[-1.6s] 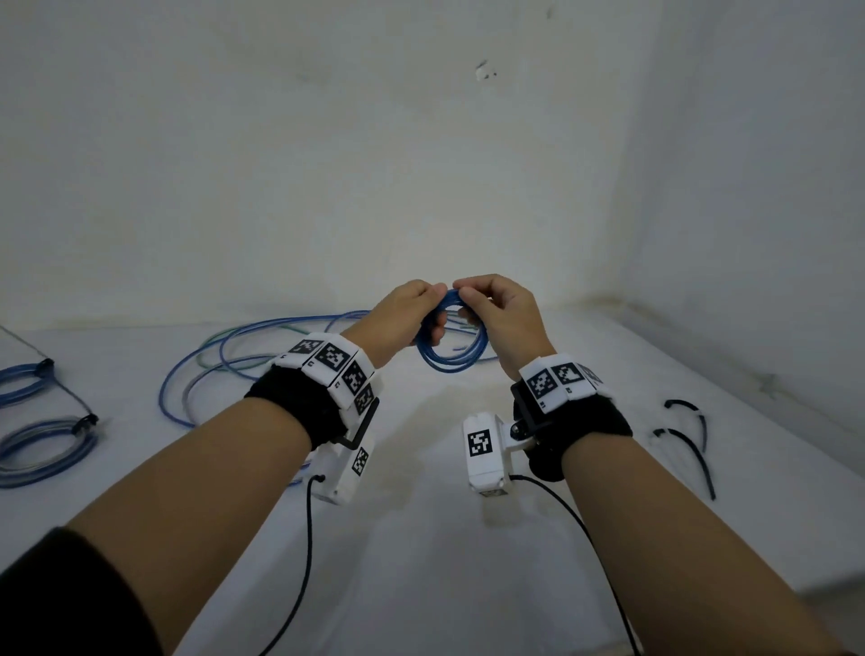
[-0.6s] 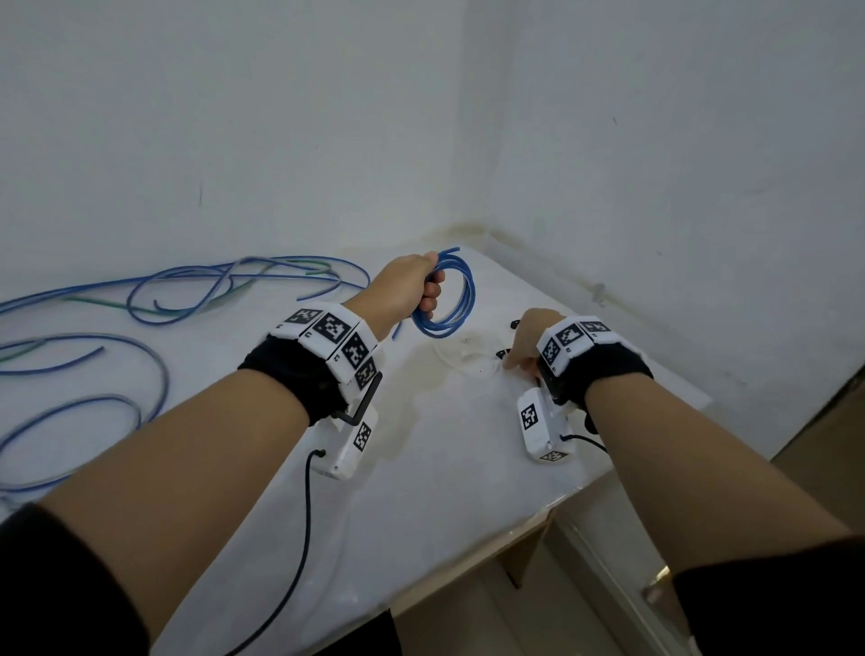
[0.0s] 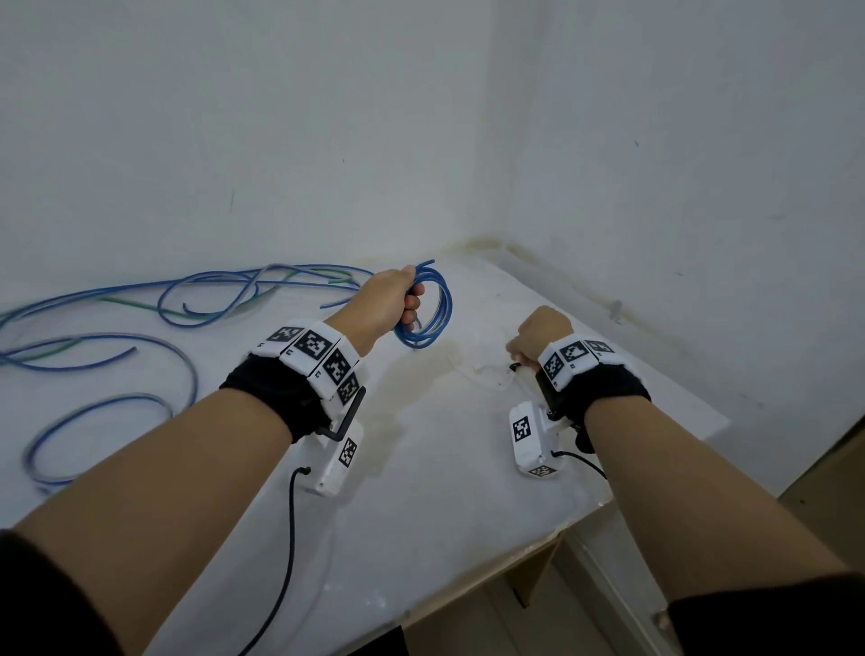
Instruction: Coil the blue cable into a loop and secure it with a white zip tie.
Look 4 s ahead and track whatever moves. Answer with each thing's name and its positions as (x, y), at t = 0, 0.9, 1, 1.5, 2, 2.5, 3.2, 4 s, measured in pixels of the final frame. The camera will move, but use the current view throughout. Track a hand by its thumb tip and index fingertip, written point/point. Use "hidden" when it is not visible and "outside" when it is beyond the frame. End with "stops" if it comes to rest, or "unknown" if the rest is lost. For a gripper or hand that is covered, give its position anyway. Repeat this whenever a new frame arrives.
blue cable: (424, 306) (138, 273) (135, 277) (106, 325) (112, 318) (102, 317) (119, 317) (135, 313)
white zip tie: (503, 365) (193, 270) (168, 269) (100, 284) (120, 262) (114, 264) (129, 257) (146, 264)
left hand: (410, 268)/(422, 290) (95, 230)/(122, 259) (93, 233)/(115, 264) (84, 276)/(115, 306) (103, 256)/(112, 276) (92, 250)/(85, 276) (110, 256)/(114, 278) (130, 262)/(136, 268)
right hand: (513, 350)/(520, 342) (209, 235)/(187, 257) (182, 245)/(161, 267) (135, 253)/(104, 256) (108, 249)/(116, 259) (120, 265)/(110, 283) (128, 262)/(110, 247) (145, 256)/(140, 257)

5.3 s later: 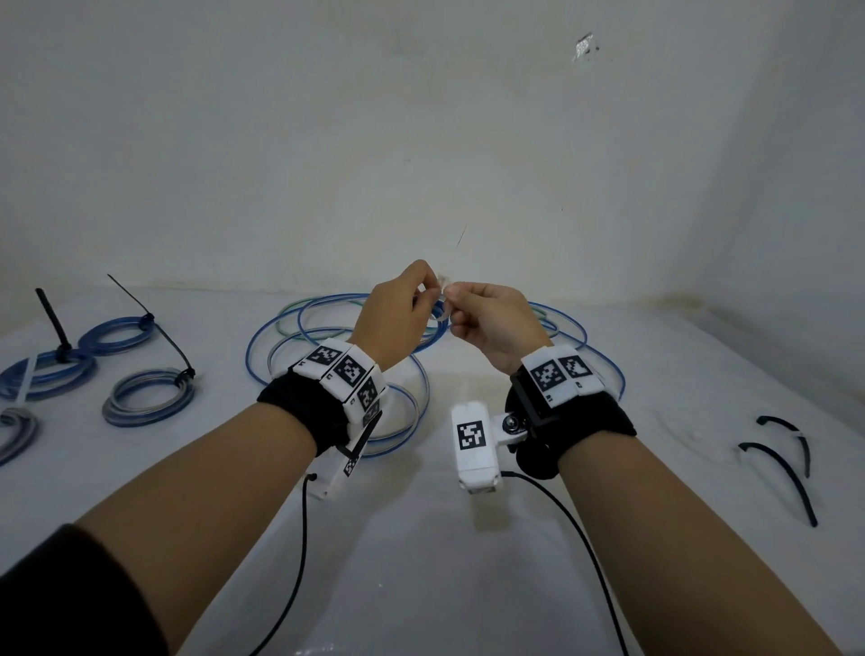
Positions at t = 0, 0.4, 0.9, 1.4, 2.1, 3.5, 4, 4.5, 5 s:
blue cable: (432, 322) (437, 316) (441, 319) (441, 332) (446, 349) (459, 342) (450, 326) (374, 298) (173, 329)
white zip tie: (443, 289) (448, 285) (450, 291) (458, 306) (467, 306) (474, 297) (463, 278) (366, 264) (127, 263)
left hand: (433, 286)/(430, 294) (436, 279)/(437, 284) (438, 288)/(437, 294) (448, 300)/(449, 307) (454, 298)/(461, 305) (468, 287)/(471, 301) (452, 272)/(457, 287) (359, 242)/(366, 277) (120, 287)/(133, 300)
right hand: (447, 292)/(446, 299) (452, 295)/(450, 288) (457, 292)/(450, 296) (465, 290)/(465, 290) (476, 282)/(476, 284) (478, 275)/(476, 280) (472, 259)/(459, 279) (370, 273)/(360, 290) (188, 306)/(217, 321)

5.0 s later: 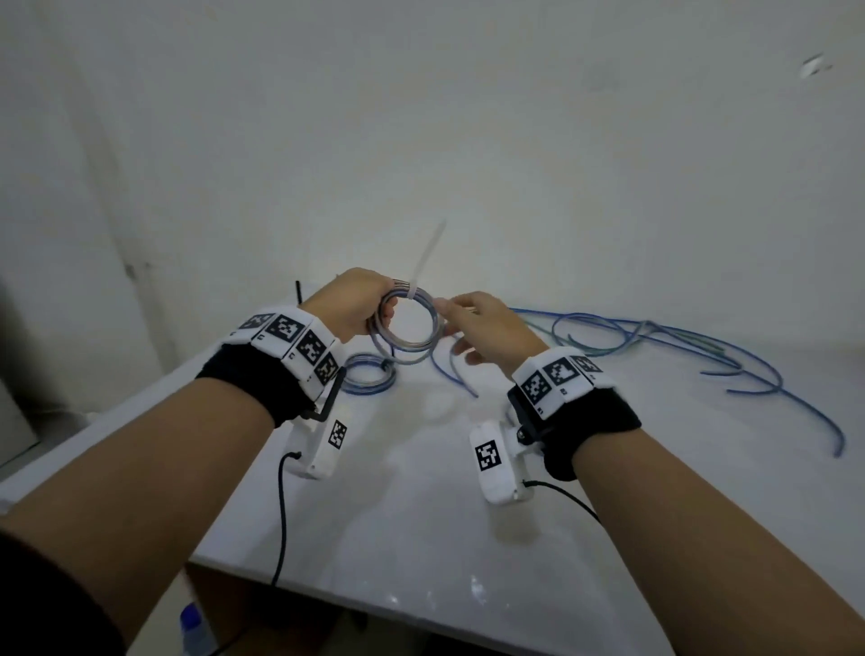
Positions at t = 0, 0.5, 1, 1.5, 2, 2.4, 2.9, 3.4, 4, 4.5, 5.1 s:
blue cable: (407, 321) (319, 380) (322, 400) (310, 400) stops
white zip tie: (422, 265) (327, 338) (334, 353) (342, 352) (350, 350) stops
blue cable: (453, 372) (453, 372) (453, 372) (453, 372) (658, 392) (809, 348) outside (831, 300) (821, 299) (781, 266) (791, 241)
left hand: (387, 284)/(400, 294) (311, 373)/(298, 365) (311, 378)/(299, 375) (485, 349)/(477, 351) (588, 395)/(573, 409) (624, 313)/(644, 334) (651, 256)/(682, 253) (625, 307)/(620, 320) (628, 275)/(637, 303) (599, 244)/(622, 252) (600, 246)/(623, 250)
right hand: (436, 303)/(446, 317) (341, 379)/(341, 381) (330, 377)/(344, 390) (538, 391)/(537, 390) (592, 422)/(589, 414) (647, 329)/(644, 327) (633, 333)/(637, 325) (632, 334)/(625, 329) (677, 314)/(658, 311) (636, 339)/(633, 343) (645, 325)/(636, 307)

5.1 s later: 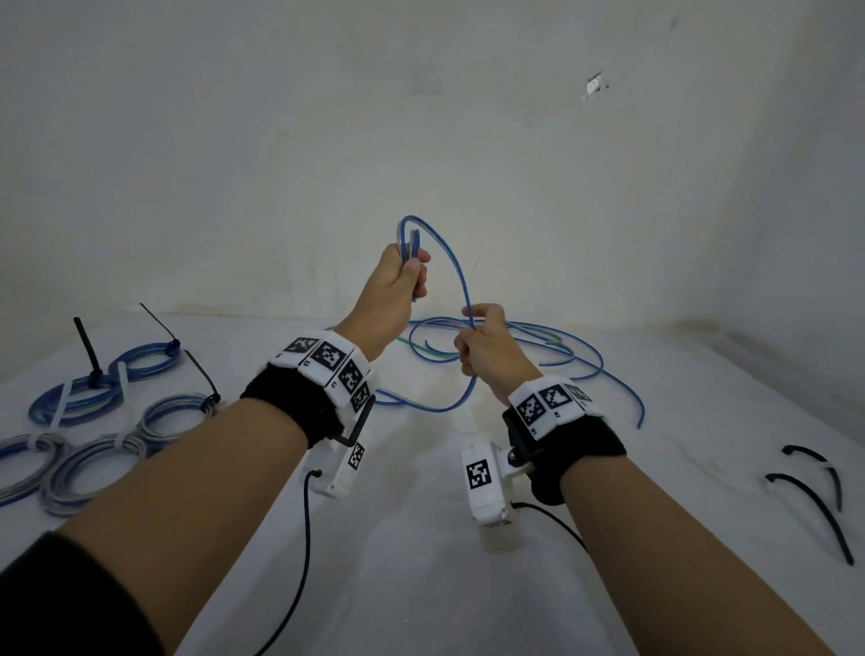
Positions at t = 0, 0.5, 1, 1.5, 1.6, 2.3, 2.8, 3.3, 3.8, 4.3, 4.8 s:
blue cable: (446, 277) (436, 306) (411, 318) (436, 340) (441, 344) (452, 328) (432, 270) (399, 290) (393, 317) (439, 354) (431, 340)
left hand: (408, 258)/(427, 262) (445, 287)/(443, 300) (418, 303)/(403, 321) (422, 317)/(405, 354) (431, 320)/(415, 358) (436, 278)/(427, 309) (400, 221)/(411, 245) (380, 236)/(395, 254) (393, 284)/(401, 296) (437, 317)/(440, 346) (429, 288)/(441, 320)
right hand: (467, 333)/(460, 315) (454, 326)/(437, 326) (466, 328)/(472, 326) (493, 296)/(480, 295) (495, 299)/(486, 311) (462, 330)/(491, 288) (436, 366)/(448, 324) (449, 441)/(427, 433) (419, 341)/(419, 357) (474, 286)/(474, 294) (460, 318)/(453, 310)

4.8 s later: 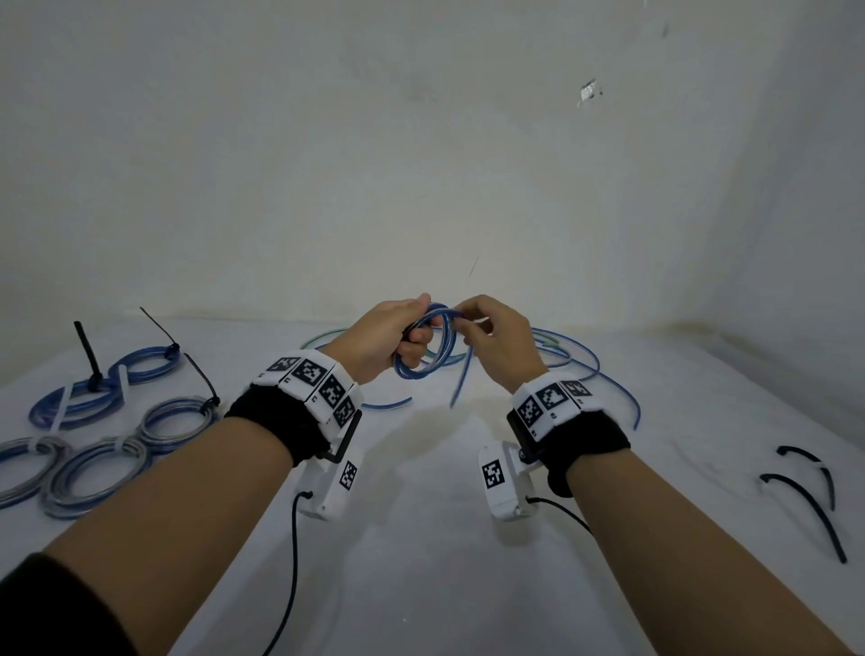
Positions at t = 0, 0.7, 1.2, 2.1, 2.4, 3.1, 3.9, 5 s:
blue cable: (428, 342) (423, 327) (427, 320) (443, 317) (444, 324) (447, 379) (486, 330) (479, 350)
left hand: (426, 292)/(438, 322) (402, 281)/(412, 300) (404, 278)/(422, 289) (430, 281)/(453, 301) (428, 280)/(451, 308) (432, 300)/(441, 327) (428, 313)/(449, 306) (449, 316)/(471, 318)
right hand: (457, 320)/(450, 313) (463, 345)/(465, 340) (449, 356)/(449, 340) (435, 355)/(454, 369) (433, 370)/(449, 359) (463, 330)/(463, 341) (530, 308)/(525, 317) (504, 311)/(488, 314)

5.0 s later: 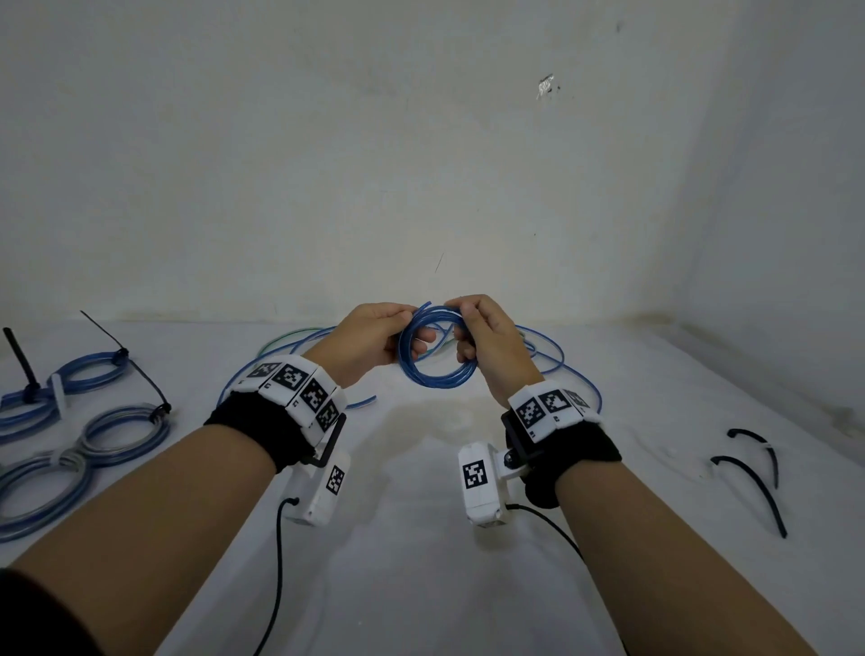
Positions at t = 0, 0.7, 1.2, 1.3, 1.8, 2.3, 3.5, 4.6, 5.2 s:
blue cable: (438, 346) (433, 364) (442, 368) (445, 367) (527, 370) (678, 409) (636, 383) (446, 371) (415, 360)
white zip tie: hidden hidden hidden hidden hidden hidden (681, 463) (476, 312) (425, 322)
left hand: (407, 312)/(430, 314) (413, 326)/(438, 338) (425, 331)/(451, 346) (430, 327)/(455, 345) (526, 328)/(534, 348) (678, 370)/(680, 392) (623, 348)/(633, 368) (433, 329)/(442, 349) (413, 312)/(416, 327)
right hand: (462, 306)/(446, 310) (448, 331)/(437, 326) (450, 337)/(460, 334) (454, 336)/(464, 335) (544, 327)/(541, 333) (698, 364)/(696, 371) (682, 459)/(684, 460) (465, 339)/(463, 338) (443, 312)/(432, 324)

